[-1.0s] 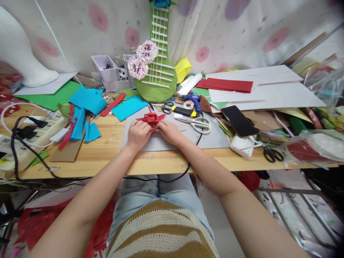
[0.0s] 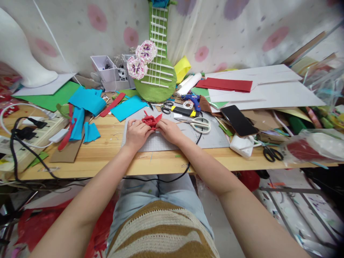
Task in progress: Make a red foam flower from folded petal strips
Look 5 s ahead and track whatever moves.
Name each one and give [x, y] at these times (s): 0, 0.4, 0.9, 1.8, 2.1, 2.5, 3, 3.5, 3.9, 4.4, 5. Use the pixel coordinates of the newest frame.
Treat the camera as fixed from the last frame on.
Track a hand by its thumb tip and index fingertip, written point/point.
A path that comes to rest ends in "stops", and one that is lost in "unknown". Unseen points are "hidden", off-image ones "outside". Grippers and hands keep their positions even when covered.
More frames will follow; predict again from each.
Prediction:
left hand: [154, 130]/[151, 131] [152, 128]/[150, 132] [153, 129]/[149, 130] [151, 128]/[150, 131] [148, 126]/[145, 123] [149, 125]/[146, 124] [148, 124]/[146, 125] [149, 126]/[146, 125] [151, 127]/[148, 128] [152, 128]/[149, 129] [151, 127]/[149, 130]

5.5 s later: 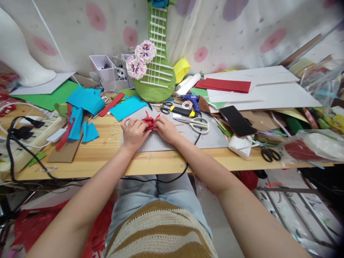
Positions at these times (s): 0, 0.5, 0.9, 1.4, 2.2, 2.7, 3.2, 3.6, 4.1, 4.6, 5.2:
left hand: [151, 129]/[149, 127] [152, 127]/[151, 131] [152, 127]/[151, 131] [137, 127]/[136, 123] [142, 118]/[133, 116] [134, 109]/[134, 106] [136, 131]/[140, 119] [145, 131]/[149, 125] [148, 130]/[149, 129] stops
right hand: [153, 128]/[153, 129] [152, 128]/[153, 129] [152, 127]/[153, 129] [161, 124]/[164, 125] [165, 119]/[169, 124] [165, 117]/[169, 124] [154, 127]/[151, 125] [152, 130]/[151, 129] stops

